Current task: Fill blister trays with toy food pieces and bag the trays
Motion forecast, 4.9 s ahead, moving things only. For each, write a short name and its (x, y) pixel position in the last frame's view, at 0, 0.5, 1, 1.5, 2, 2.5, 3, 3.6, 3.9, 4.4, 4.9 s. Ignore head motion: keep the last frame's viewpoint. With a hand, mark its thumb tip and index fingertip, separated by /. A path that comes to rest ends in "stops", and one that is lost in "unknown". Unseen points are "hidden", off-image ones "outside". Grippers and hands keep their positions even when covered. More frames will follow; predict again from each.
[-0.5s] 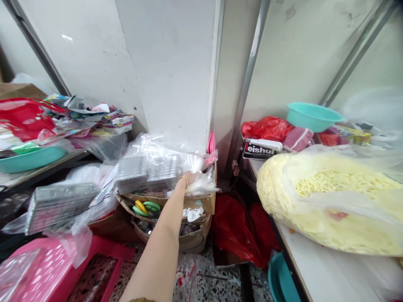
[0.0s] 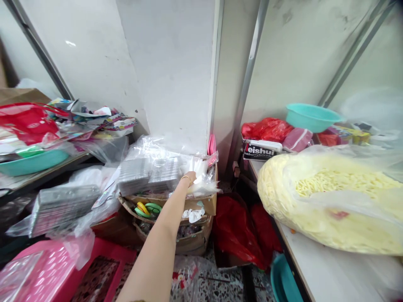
stack of clear plastic bags: (208, 174) (226, 180) outside outside outside (289, 275) (299, 290) (305, 293) (326, 283) outside outside

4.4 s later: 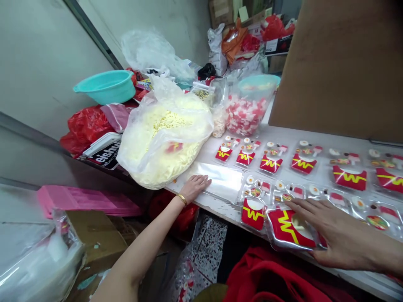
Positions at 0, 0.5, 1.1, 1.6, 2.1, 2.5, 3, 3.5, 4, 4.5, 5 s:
toy food blister tray: (296, 228) (294, 217) (299, 214) (298, 209) (309, 219) (319, 220) (335, 216) (361, 211) (355, 214) (360, 207) outside
clear plastic bag: hidden hidden hidden (216, 181) (227, 179) (233, 188) (229, 195) (234, 196) (243, 214) (262, 207) (286, 212)
left hand: (202, 186)/(212, 181) (236, 186)/(230, 183) (233, 184)/(229, 182) (232, 181)/(230, 183) (257, 190)/(253, 191) (270, 205)/(267, 191) (251, 197)/(247, 201) (278, 213)/(275, 217) (277, 211)/(281, 200) (285, 198)/(283, 199) (339, 186)/(328, 187)
right hand: (315, 242)/(287, 204) (298, 232)/(283, 195) (285, 223)/(272, 189) (276, 217)/(262, 185) (282, 224)/(263, 186) (288, 225)/(270, 193) (284, 219)/(274, 186) (286, 216)/(279, 184) (299, 226)/(284, 198) (336, 196)/(324, 198) (340, 195)/(323, 197)

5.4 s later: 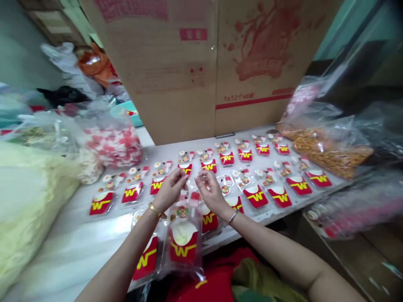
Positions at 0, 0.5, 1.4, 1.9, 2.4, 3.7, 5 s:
toy food blister tray: (145, 250) (145, 250) (139, 263) (144, 263) (139, 241) (132, 249) (132, 246)
clear plastic bag: hidden hidden hidden (89, 271) (79, 283) (63, 298) outside
left hand: (187, 176)/(184, 181) (170, 182)/(169, 169) (119, 246)/(112, 248) (107, 251)/(108, 254) (98, 259)/(99, 263) (102, 268)/(105, 263) (105, 281)/(106, 289)

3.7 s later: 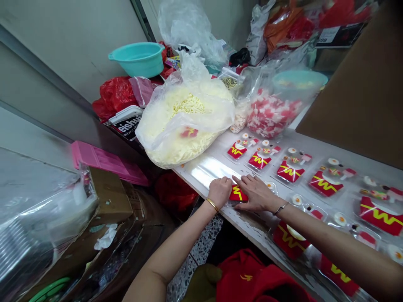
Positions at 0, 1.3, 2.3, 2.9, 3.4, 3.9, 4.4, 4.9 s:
toy food blister tray: (246, 193) (250, 192) (248, 188) (247, 199) (281, 231) (401, 290) outside hidden
clear plastic bag: (211, 180) (213, 183) (231, 186) (241, 200) (275, 235) (387, 292) outside hidden
left hand: (229, 186)/(230, 184) (230, 195)/(226, 198) (234, 189)/(232, 186) (276, 186)/(270, 186) (310, 188)/(295, 186) (361, 183)/(340, 185) (377, 198)/(356, 200) (237, 184)/(235, 181)
right hand: (236, 208)/(233, 177) (240, 196)/(238, 179) (265, 192)/(272, 193) (267, 192)/(265, 189) (305, 193)/(305, 201) (377, 231)/(350, 215) unknown

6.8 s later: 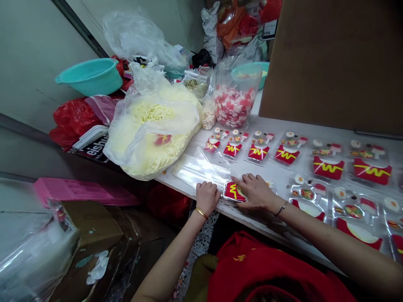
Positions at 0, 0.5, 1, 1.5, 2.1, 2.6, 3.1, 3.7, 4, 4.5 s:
toy food blister tray: (243, 191) (246, 189) (246, 186) (229, 199) (286, 201) outside hidden hidden hidden hidden
toy food blister tray: (307, 200) (307, 200) (307, 200) (307, 200) (307, 200) (307, 200) (306, 206) (285, 195) (284, 199) (268, 202)
clear plastic bag: (203, 178) (205, 190) (220, 195) (225, 203) (302, 207) outside hidden hidden hidden hidden
clear plastic bag: hidden hidden hidden hidden hidden hidden hidden (207, 175) (216, 180) (216, 181)
left hand: (217, 190)/(216, 193) (237, 198)/(234, 198) (234, 189)/(232, 186) (254, 176)/(250, 177) (271, 153)/(266, 148) (255, 167)/(253, 163) (220, 177)/(217, 173) (220, 176)/(218, 179) (233, 183)/(233, 186) (241, 187)/(241, 188)
right hand: (238, 204)/(233, 177) (237, 205)/(233, 174) (258, 183)/(266, 173) (251, 184)/(248, 179) (287, 172)/(285, 168) outside (319, 221)/(313, 209) (291, 220)/(278, 186) (285, 213)/(269, 183) (266, 217)/(252, 185)

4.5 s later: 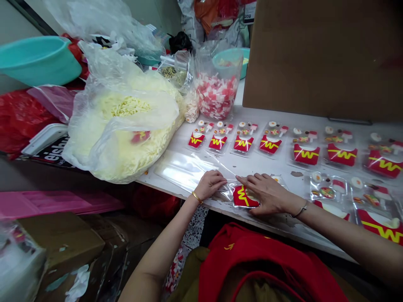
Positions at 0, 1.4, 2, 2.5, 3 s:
toy food blister tray: (254, 194) (255, 193) (243, 191) (237, 206) outside
clear plastic bag: (201, 179) (199, 200) (222, 200) (237, 212) outside
left hand: (227, 183)/(228, 183) (243, 202)/(245, 188) (251, 188)/(248, 188) (266, 171)/(259, 174) (390, 165)/(376, 158)
right hand: (252, 210)/(238, 179) (248, 212)/(248, 175) (275, 186)/(269, 181) (264, 181)/(267, 178) outside

